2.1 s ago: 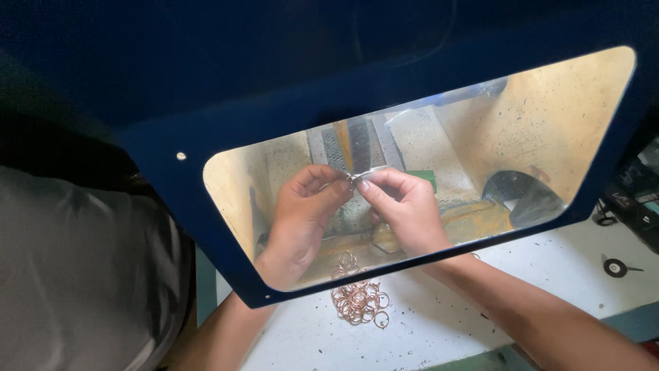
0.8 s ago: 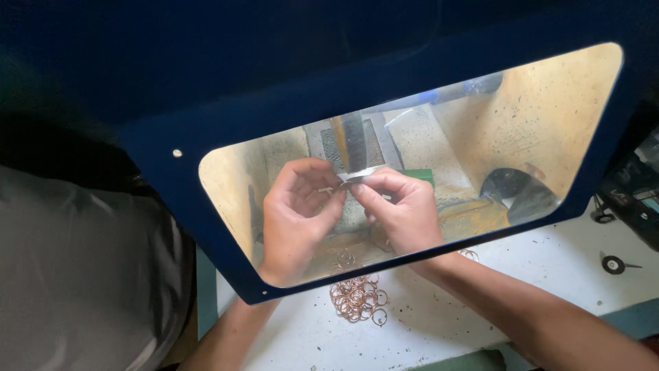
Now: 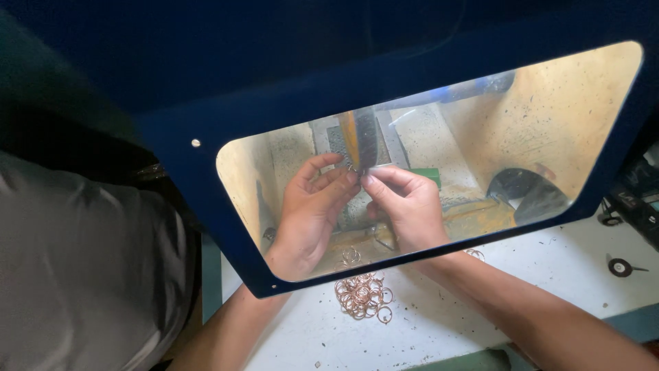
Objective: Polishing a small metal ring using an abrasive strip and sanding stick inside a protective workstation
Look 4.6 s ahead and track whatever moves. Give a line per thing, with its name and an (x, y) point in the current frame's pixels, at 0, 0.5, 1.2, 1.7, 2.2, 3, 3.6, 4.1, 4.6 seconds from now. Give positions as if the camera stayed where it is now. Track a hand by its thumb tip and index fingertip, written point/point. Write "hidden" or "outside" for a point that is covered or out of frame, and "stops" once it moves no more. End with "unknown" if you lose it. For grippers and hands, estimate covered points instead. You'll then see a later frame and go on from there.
small metal ring: (359, 175) (352, 177) (359, 182) (357, 179) (352, 180) (359, 177) (349, 172) (361, 193) (363, 188)
left hand: (355, 176)/(341, 157) (352, 184)/(340, 160) (354, 188)/(349, 177) (353, 172)/(335, 158) (350, 175)/(333, 156) (358, 181)/(348, 169) (352, 177)/(341, 159) (358, 200)/(351, 184) (359, 192)/(354, 180)
right hand: (362, 177)/(360, 172) (350, 185)/(352, 181) (369, 185)/(360, 183) (361, 175)/(360, 173) (355, 170)/(354, 174) (367, 177)/(360, 176) (350, 176)/(348, 175) (362, 196)/(360, 184) (371, 183)/(365, 184)

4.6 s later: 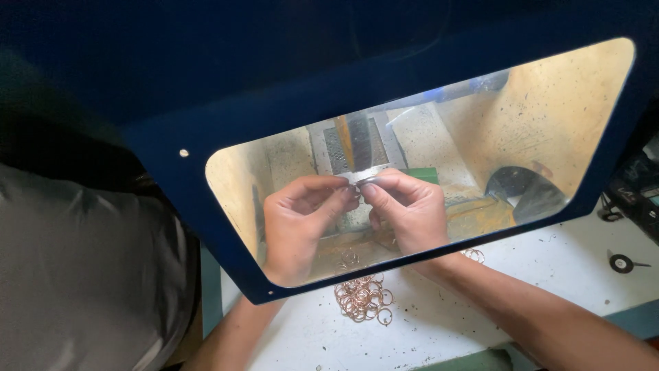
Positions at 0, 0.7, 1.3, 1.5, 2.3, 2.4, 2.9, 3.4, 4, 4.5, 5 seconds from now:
small metal ring: (357, 190) (348, 178) (353, 187) (356, 182) (354, 184) (358, 179) (349, 176) (360, 184) (353, 187) (347, 180) (357, 182)
left hand: (353, 194)/(347, 182) (344, 171)/(335, 160) (349, 191)/(342, 180) (350, 182)/(344, 173) (350, 189)/(344, 177) (352, 185)/(347, 176) (350, 182)/(338, 161) (353, 180)/(346, 175) (352, 189)/(345, 174) (346, 177)/(334, 161) (354, 187)/(346, 178)
right hand: (365, 185)/(359, 185) (348, 176)/(347, 173) (355, 188)/(350, 181) (361, 181)/(353, 176) (362, 189)/(353, 183) (365, 182)/(358, 177) (351, 184)/(350, 180) (363, 178)/(358, 174) (359, 190)/(355, 183) (350, 182)/(350, 177) (360, 187)/(356, 180)

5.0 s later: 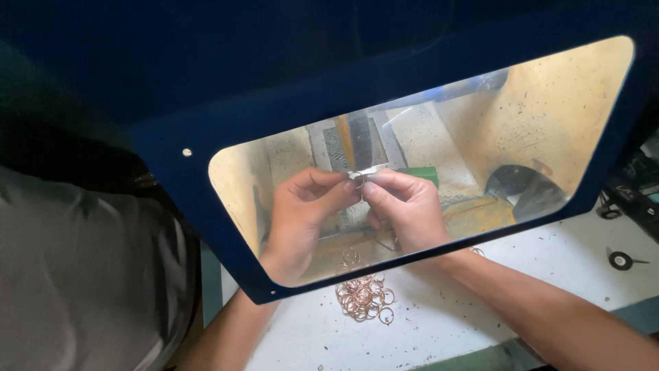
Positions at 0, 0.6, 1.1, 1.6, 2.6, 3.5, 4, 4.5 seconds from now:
small metal ring: (358, 180) (352, 184) (357, 181) (355, 176) (362, 186) (354, 175) (363, 195) (365, 200)
left hand: (356, 185)/(347, 177) (352, 190)/(340, 174) (356, 190)/(351, 180) (353, 180)/(345, 165) (359, 196)/(353, 185) (350, 180)/(342, 165) (365, 206)/(358, 199) (366, 207)/(361, 209)
right hand: (362, 185)/(357, 178) (350, 191)/(348, 186) (360, 183)/(355, 180) (357, 175)/(356, 182) (359, 187)/(350, 183) (357, 173)/(353, 182) (363, 198)/(356, 195) (366, 200)/(360, 195)

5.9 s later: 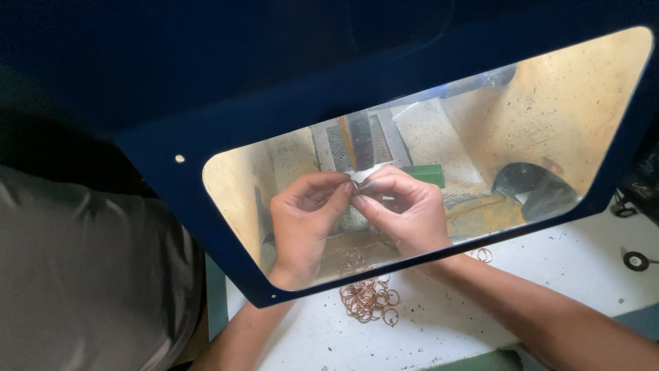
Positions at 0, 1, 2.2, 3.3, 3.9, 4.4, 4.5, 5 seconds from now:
small metal ring: (353, 188) (348, 177) (324, 169) (333, 167) (350, 175) (356, 178) (355, 177) (350, 173)
green polishing compound bar: (424, 175) (424, 175) (369, 182) (386, 172) (396, 176) (396, 176) hidden hidden
left hand: (350, 187)/(343, 174) (344, 174)/(336, 157) (319, 169)/(325, 157) (335, 171)/(332, 159) (356, 181)/(346, 171) (355, 173)/(349, 166) (354, 172)/(348, 167) (348, 173)/(344, 167)
right hand: (353, 200)/(357, 194) (347, 189)/(354, 181) (354, 191)/(359, 176) (374, 174)/(381, 155) (358, 187)/(360, 182) (361, 176)/(358, 179) (358, 174)/(356, 177) (356, 176)/(354, 181)

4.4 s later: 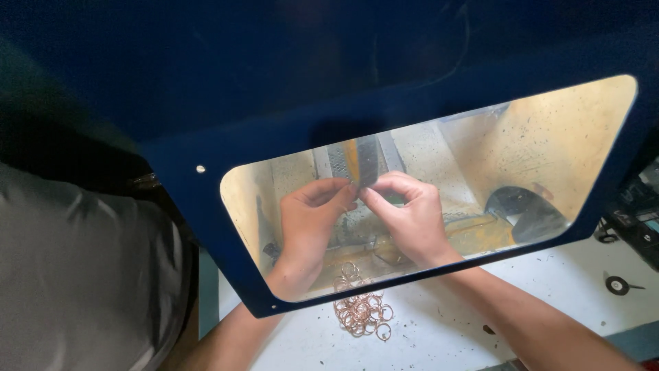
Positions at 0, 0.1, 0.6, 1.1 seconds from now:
left hand: (357, 188)/(351, 181) (356, 187)/(350, 181) (351, 187)/(347, 181) (356, 202)/(351, 194)

